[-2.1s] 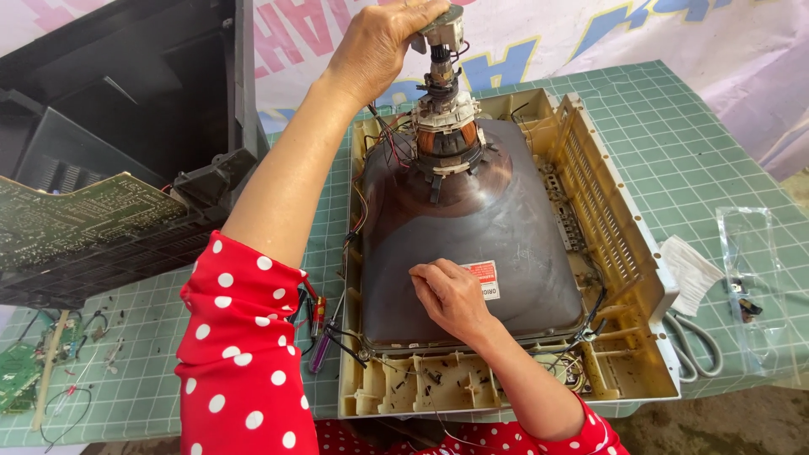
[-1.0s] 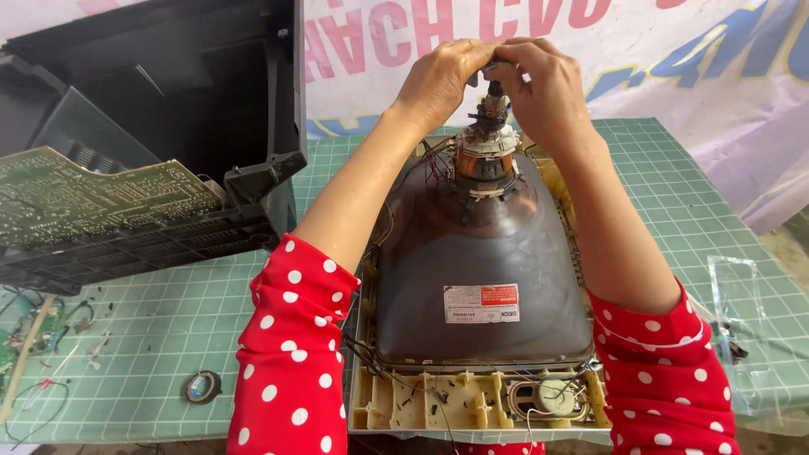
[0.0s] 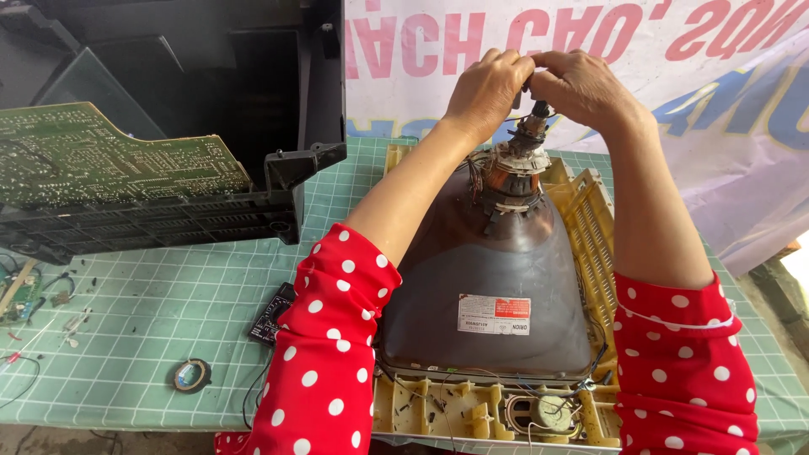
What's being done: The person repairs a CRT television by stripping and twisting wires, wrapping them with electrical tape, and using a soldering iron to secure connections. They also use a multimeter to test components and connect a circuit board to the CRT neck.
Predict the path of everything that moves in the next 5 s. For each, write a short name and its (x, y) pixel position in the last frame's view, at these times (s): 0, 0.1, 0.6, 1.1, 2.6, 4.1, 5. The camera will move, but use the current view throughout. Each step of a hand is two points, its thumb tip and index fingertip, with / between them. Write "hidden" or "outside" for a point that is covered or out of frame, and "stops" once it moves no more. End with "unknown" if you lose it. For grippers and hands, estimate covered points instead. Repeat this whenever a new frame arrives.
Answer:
small CRT neck circuit board with wires: (528, 70) (528, 70) (520, 73) (515, 76) (560, 94) (543, 89) (543, 94)
left hand: (511, 80)/(522, 76) (513, 76)/(524, 75) (506, 83)/(516, 47) (457, 115)/(471, 70) (549, 175)/(541, 156) (498, 289)/(504, 262) (392, 204)/(394, 188)
right hand: (541, 80)/(529, 65) (538, 82)/(533, 81) (530, 62)/(532, 77) (540, 79)/(532, 65) (576, 73)/(561, 111) (558, 104)/(548, 76) (559, 111)/(545, 80)

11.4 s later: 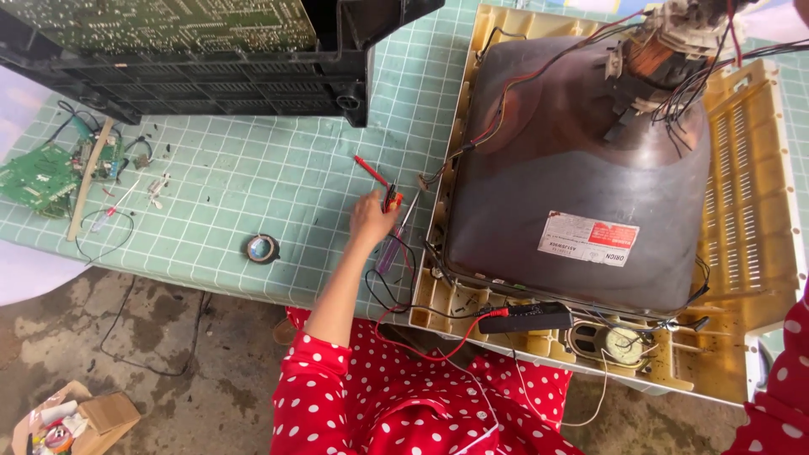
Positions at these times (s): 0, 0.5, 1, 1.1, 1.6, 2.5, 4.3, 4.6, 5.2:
orange-handled screwdriver: (393, 202) (416, 205) (399, 180) (397, 171) (472, 158) (592, 46) (365, 320) (364, 313) (374, 313)
left hand: (397, 211)/(381, 195) (415, 212)/(411, 200) (408, 189)/(404, 180) (407, 181)/(405, 173) (481, 167)/(481, 151) (590, 61)/(585, 39) (378, 316)/(372, 310) (379, 306)/(374, 302) (385, 308)/(376, 304)

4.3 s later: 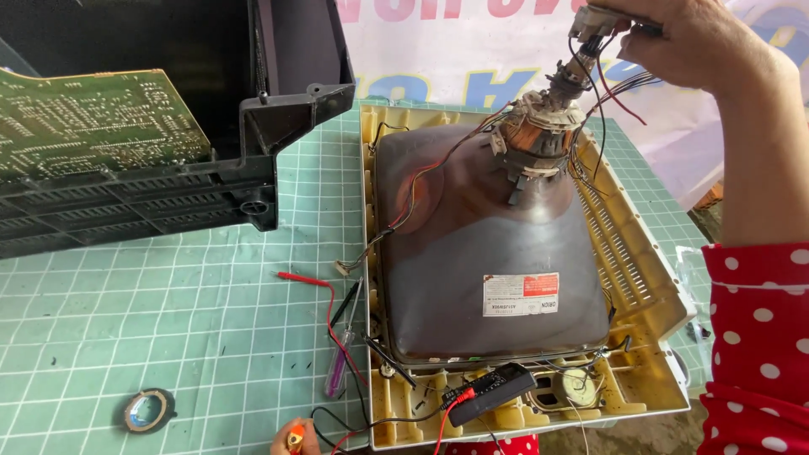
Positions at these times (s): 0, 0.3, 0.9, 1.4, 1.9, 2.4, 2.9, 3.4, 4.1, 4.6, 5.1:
small CRT neck circuit board with wires: (607, 23) (608, 19) (618, 20) (621, 9) (632, 6) (698, 141) outside (507, 394) (515, 339) (656, 28) outside
orange-handled screwdriver: (295, 439) (294, 429) (304, 425) (312, 426) (309, 418) (277, 428) (419, 383) (421, 384) (441, 366) (427, 380) (443, 386)
left hand: (310, 427)/(301, 423) (311, 415)/(303, 412) (316, 415)/(304, 413) (324, 418)/(314, 411) (322, 412)/(311, 409) (293, 412)/(286, 413) (447, 400)/(451, 381) (457, 391)/(449, 399) (493, 362)/(480, 360) (451, 376)/(446, 357) (454, 390)/(453, 362)
right hand: (632, 50)/(601, 3) (626, 55)/(597, 3) (625, 56)/(608, 1) (620, 39)/(602, 11) (635, 38)/(614, 2) (688, 179)/(681, 97) (543, 452)/(474, 448) (536, 426)/(496, 378) (537, 375)/(520, 322) (705, 45)/(695, 16) outside

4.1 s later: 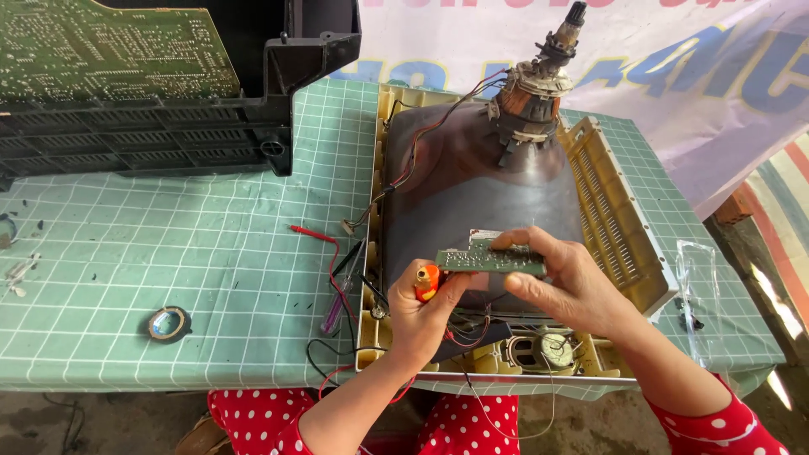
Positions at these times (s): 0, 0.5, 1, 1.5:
small CRT neck circuit board with wires: (490, 260) outside outside outside
orange-handled screwdriver: (426, 282) (416, 301) (431, 313) (433, 317)
left hand: (470, 280)/(460, 279) (437, 299)/(434, 283) (441, 318)/(441, 293) (443, 322)/(441, 296)
right hand: (505, 286)/(495, 247) (659, 6)/outside outside outside

